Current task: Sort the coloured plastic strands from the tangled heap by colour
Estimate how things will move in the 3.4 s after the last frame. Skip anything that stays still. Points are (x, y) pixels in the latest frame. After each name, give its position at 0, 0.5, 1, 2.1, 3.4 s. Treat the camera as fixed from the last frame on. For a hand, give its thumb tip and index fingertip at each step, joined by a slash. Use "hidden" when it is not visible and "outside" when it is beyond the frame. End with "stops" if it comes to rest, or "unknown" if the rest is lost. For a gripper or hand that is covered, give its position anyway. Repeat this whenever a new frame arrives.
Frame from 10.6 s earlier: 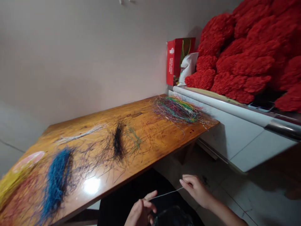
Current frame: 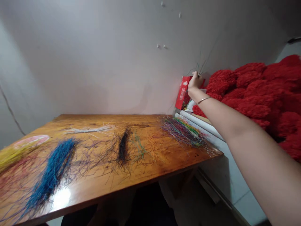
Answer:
small bunch of mixed-colour plastic strands: hidden (178, 86) (160, 114) (168, 127) (165, 127)

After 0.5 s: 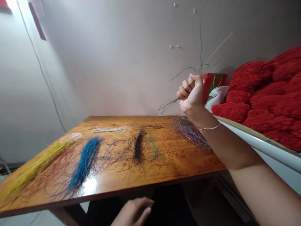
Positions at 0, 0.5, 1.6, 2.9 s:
small bunch of mixed-colour plastic strands: (193, 87) (174, 116) (182, 129) (180, 129)
right hand: (189, 71)/(194, 87) (173, 106)/(176, 116) (184, 125)/(184, 131) (182, 126)/(183, 132)

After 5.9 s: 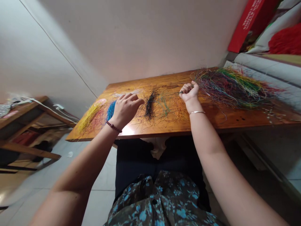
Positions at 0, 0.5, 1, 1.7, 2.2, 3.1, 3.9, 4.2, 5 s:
small bunch of mixed-colour plastic strands: (189, 88) (189, 88) (189, 88) (189, 89) (189, 88) (189, 87) (196, 86) (193, 87) (187, 87)
left hand: (142, 103)/(143, 105) (80, 95)/(81, 94) (93, 112)/(93, 112) (99, 117)/(97, 119) (148, 103)/(147, 97) (153, 100)/(155, 105) (154, 101)/(154, 105) (164, 101)/(158, 105) (169, 98)/(169, 100)
right hand: (192, 81)/(192, 89) (192, 81)/(192, 89) (192, 81)/(192, 89) (192, 81)/(191, 89) (190, 81)/(191, 89) (191, 80)/(191, 89) (200, 79)/(199, 88) (196, 78)/(196, 88) (186, 77)/(189, 86)

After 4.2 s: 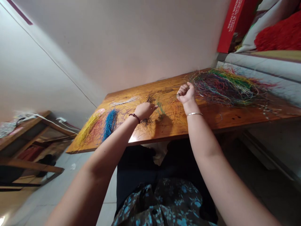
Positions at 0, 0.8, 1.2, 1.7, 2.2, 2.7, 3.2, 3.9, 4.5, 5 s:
small bunch of mixed-colour plastic strands: (186, 90) (180, 91) (184, 89) (185, 90) (181, 90) (177, 91) (179, 91) (179, 92) (176, 93) (173, 94)
left hand: (158, 106)/(154, 111) (163, 103)/(163, 105) (144, 95)/(146, 97) (144, 104)/(144, 107) (158, 103)/(154, 110) (163, 100)/(161, 106) (154, 105)/(152, 107) (131, 106)/(131, 108) (146, 106)/(144, 108) (162, 106)/(162, 106)
right hand: (187, 81)/(189, 90) (178, 81)/(182, 90) (183, 81)/(187, 89) (184, 80)/(187, 89) (179, 82)/(184, 90) (174, 83)/(179, 90) (176, 81)/(181, 90) (176, 84)/(181, 91) (173, 85)/(178, 92) (169, 86)/(175, 93)

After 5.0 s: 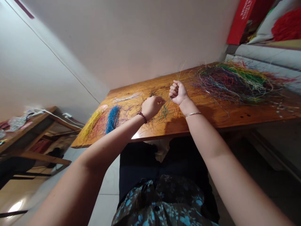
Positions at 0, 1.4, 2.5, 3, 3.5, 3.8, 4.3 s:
small bunch of mixed-colour plastic strands: (176, 90) (186, 87) (186, 87) (186, 87) (187, 86) (187, 87) (185, 88)
left hand: (165, 102)/(165, 103) (152, 96)/(154, 96) (146, 92)/(147, 93) (146, 95)/(145, 95) (132, 88)/(129, 88) (139, 95)/(136, 94) (162, 103)/(159, 105)
right hand: (173, 81)/(179, 89) (185, 78)/(189, 87) (184, 78)/(189, 87) (185, 78)/(189, 87) (186, 78)/(190, 86) (186, 78)/(190, 87) (183, 79)/(187, 87)

